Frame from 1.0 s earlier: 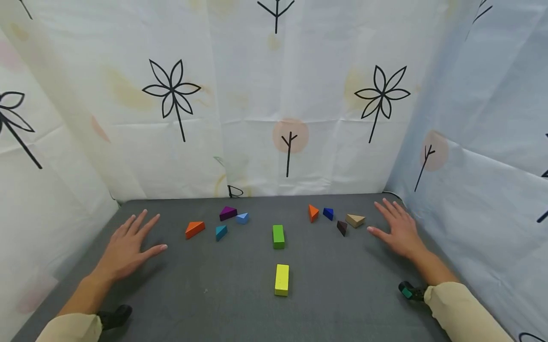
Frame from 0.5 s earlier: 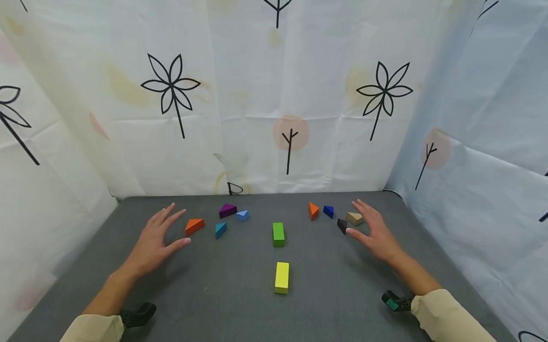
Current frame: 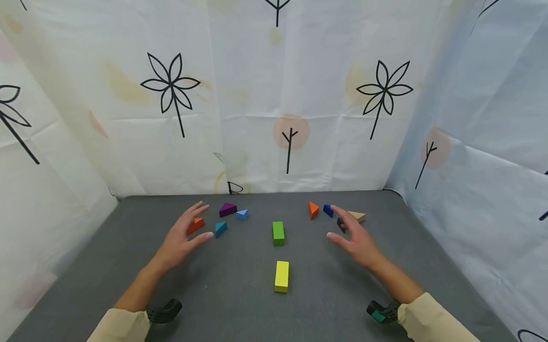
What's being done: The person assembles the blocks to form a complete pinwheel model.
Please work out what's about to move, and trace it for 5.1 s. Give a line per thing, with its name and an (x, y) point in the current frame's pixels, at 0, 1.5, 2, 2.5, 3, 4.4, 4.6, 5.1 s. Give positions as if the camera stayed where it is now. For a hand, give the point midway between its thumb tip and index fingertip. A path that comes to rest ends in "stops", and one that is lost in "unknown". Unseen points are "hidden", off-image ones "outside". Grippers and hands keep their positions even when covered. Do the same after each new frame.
yellow rectangular block: (282, 276) (282, 276) (281, 275) (282, 274) (282, 261) (279, 260) stops
left hand: (207, 221) (274, 230) (276, 231) (273, 232) stops
right hand: (329, 222) (282, 272) (281, 277) (281, 277) (282, 264) (278, 262) stops

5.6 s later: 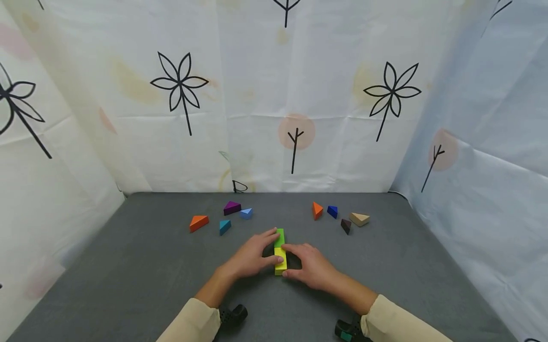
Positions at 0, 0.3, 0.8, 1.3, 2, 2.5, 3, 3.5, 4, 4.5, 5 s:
dark blue triangular block: (333, 211) (333, 211) (333, 211) (333, 211) (333, 211) (332, 211) (334, 213) (333, 214) (330, 205) (315, 199) (302, 202)

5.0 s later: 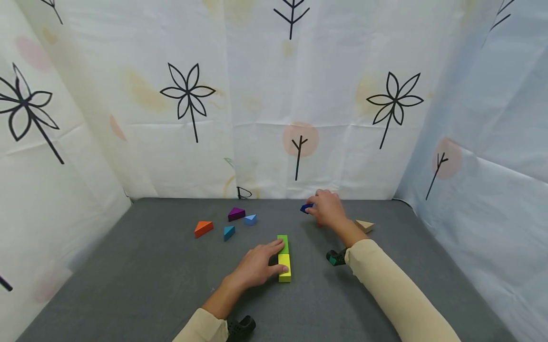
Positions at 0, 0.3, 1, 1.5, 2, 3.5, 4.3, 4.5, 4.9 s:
dark blue triangular block: (306, 208) (299, 211) (286, 222) (282, 224) (281, 229) stops
right hand: (305, 209) (297, 212) (285, 224) (280, 227) (281, 229) (279, 233) (291, 222) (296, 218) (305, 214)

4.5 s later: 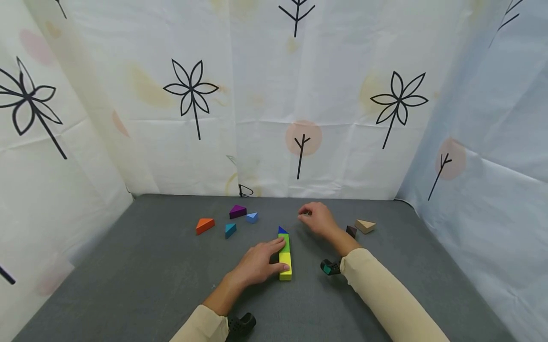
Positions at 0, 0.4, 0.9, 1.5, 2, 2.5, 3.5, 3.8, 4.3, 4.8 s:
orange triangular block: (324, 215) (324, 215) (324, 215) (323, 216) (317, 219) (314, 216) (294, 218) (291, 222) (288, 225) (289, 229)
right hand: (298, 217) (307, 213) (314, 214) (316, 217) (318, 219) (314, 217) (294, 220) (291, 223) (288, 228) (288, 227)

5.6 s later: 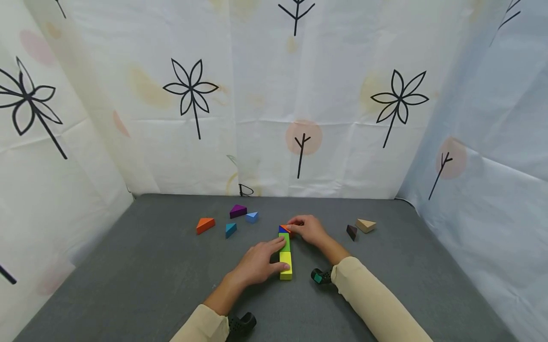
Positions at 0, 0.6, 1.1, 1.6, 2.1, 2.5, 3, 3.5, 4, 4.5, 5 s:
dark brown triangular block: (352, 231) (352, 231) (352, 231) (352, 231) (352, 231) (351, 228) (352, 226) (341, 218) (327, 211) (312, 209) (300, 212)
right hand: (286, 228) (286, 225) (302, 210) (319, 208) (339, 218) (345, 227) (346, 230) (337, 220) (322, 211) (308, 208) (295, 212)

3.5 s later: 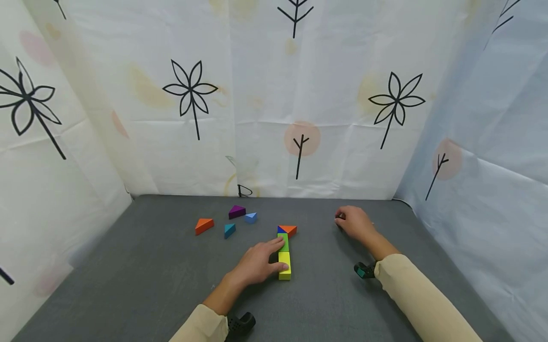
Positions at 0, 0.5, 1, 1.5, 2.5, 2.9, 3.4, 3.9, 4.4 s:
dark brown triangular block: (340, 219) (325, 212) (311, 209) (299, 212) (292, 218) (291, 221) (287, 222) stops
right hand: (335, 220) (321, 211) (306, 209) (294, 213) (291, 215) (289, 216) (286, 218) stops

